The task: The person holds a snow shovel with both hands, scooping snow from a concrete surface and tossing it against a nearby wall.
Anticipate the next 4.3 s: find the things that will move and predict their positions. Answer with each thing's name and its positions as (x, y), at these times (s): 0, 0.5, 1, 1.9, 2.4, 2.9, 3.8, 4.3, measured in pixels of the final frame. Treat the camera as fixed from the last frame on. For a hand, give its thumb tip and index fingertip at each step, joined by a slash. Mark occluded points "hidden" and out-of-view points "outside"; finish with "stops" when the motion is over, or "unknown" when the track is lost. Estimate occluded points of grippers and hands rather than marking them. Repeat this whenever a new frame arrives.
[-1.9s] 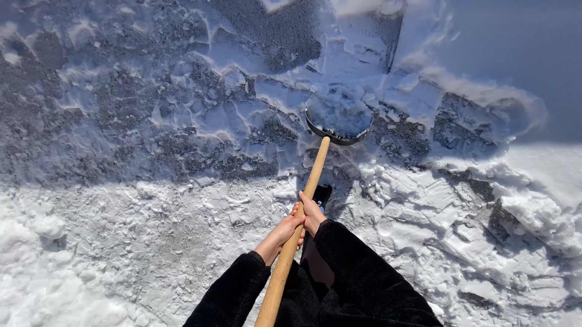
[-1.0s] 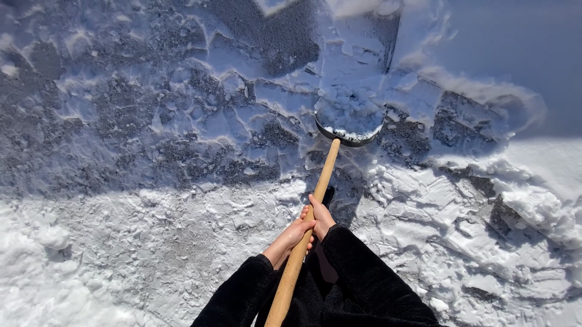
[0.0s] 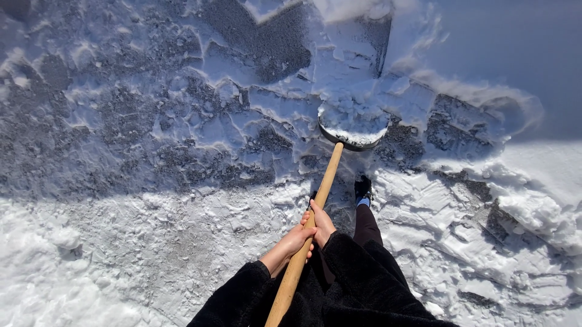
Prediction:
snow shovel with wooden handle and black blade: (332, 169) (366, 152) (397, 129) (402, 110) (422, 84) (455, 55) (472, 51) (443, 50)
left hand: (318, 228)/(313, 231) (354, 210)/(349, 214) (388, 183)/(382, 189) (389, 162)/(379, 168) (405, 132)/(396, 139) (455, 106)/(442, 115) (492, 132)/(475, 132) (496, 139)/(473, 140)
right hand: (309, 201)/(311, 211) (342, 182)/(342, 194) (371, 161)/(372, 173) (374, 140)/(374, 151) (395, 110)/(395, 122) (426, 87)/(428, 98) (450, 91)/(456, 100) (421, 99)/(432, 97)

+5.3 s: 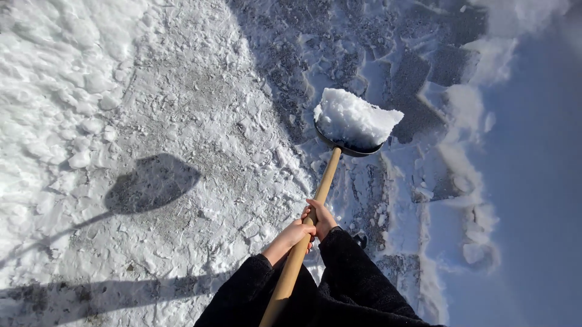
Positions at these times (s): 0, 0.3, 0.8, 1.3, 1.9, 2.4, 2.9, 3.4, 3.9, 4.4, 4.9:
snow shovel with wooden handle and black blade: (329, 174) (268, 176) (204, 169) (147, 152) (83, 156) outside outside outside outside outside outside
left hand: (316, 234)/(314, 229) (261, 238)/(259, 236) (217, 223)/(224, 222) (169, 190)/(175, 190) (102, 191)/(103, 193) outside/(4, 230) outside outside outside outside outside
right hand: (304, 200)/(311, 208) (252, 206)/(258, 213) (197, 204)/(204, 209) (153, 186)/(161, 186) (115, 189)/(123, 189) (38, 214)/(46, 212) outside outside outside outside outside

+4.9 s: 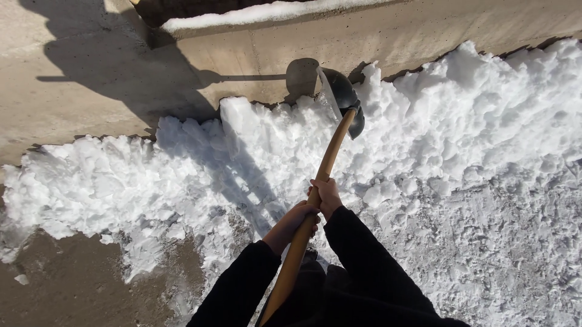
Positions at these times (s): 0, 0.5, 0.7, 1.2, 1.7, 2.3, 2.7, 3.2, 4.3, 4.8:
snow shovel with wooden handle and black blade: (334, 145) (337, 141) (343, 142) (329, 137) (345, 151) (396, 199) (434, 258) outside outside outside
left hand: (319, 210)/(316, 209) (313, 206)/(311, 204) (279, 203)/(279, 201) (300, 207)/(300, 204) (318, 225)/(319, 219) (344, 252)/(344, 247) (376, 294)/(371, 288) outside outside outside
right hand: (311, 179)/(318, 179) (313, 175)/(324, 175) (316, 179)/(327, 177) (304, 175)/(316, 173) (316, 184)/(324, 184) (355, 216)/(355, 222) (381, 258)/(381, 265) outside outside outside

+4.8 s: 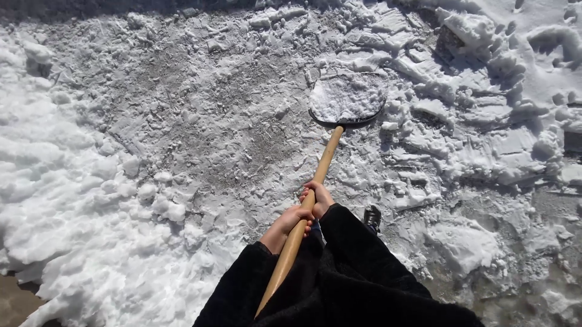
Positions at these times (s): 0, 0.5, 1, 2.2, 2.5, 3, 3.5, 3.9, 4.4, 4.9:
snow shovel with wooden handle and black blade: (328, 153) (403, 174) (501, 194) (543, 114) (544, 107) (572, 96) outside outside outside outside
left hand: (314, 217)/(312, 213) (381, 230)/(378, 225) (484, 247)/(476, 243) (527, 153)/(512, 150) (531, 142)/(518, 139) (570, 129)/(556, 127) outside/(572, 116) outside/(581, 113) (581, 119)/(570, 119) outside
right hand: (302, 186)/(310, 188) (367, 196)/(373, 202) (453, 210)/(457, 216) (498, 128)/(497, 136) (500, 122)/(500, 129) (520, 116)/(520, 122) (548, 101)/(546, 108) (559, 95)/(558, 103) (571, 92)/(575, 97) outside

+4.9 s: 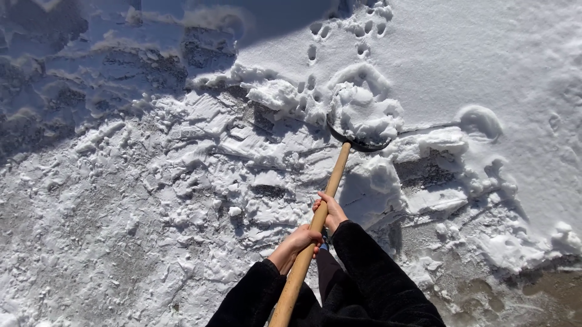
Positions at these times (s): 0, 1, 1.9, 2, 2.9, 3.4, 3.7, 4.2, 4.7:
snow shovel with wooden handle and black blade: (338, 168) (266, 187) outside outside outside outside outside outside outside
left hand: (323, 241)/(320, 234) (277, 251)/(276, 245) outside outside outside outside outside outside outside
right hand: (316, 192)/(322, 199) (258, 215)/(265, 222) outside outside outside outside outside outside outside

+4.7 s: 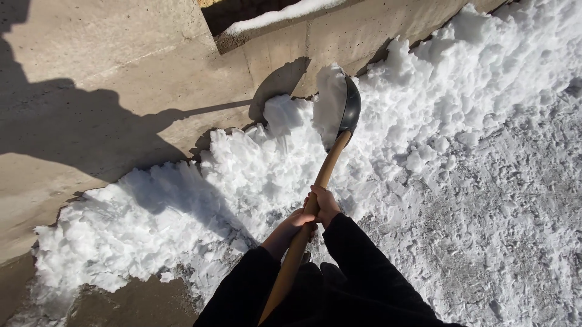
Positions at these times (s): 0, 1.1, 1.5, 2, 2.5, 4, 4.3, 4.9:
snow shovel with wooden handle and black blade: (330, 161) (323, 152) (348, 170) (377, 209) (420, 272) outside outside outside
left hand: (316, 218)/(319, 216) (307, 213)/(309, 207) (319, 221)/(323, 217) (334, 245)/(337, 245) (372, 298)/(362, 277) outside outside outside
right hand: (311, 186)/(314, 191) (303, 183)/(307, 184) (320, 192)/(321, 197) (343, 219)/(341, 225) (378, 268)/(378, 275) outside outside outside

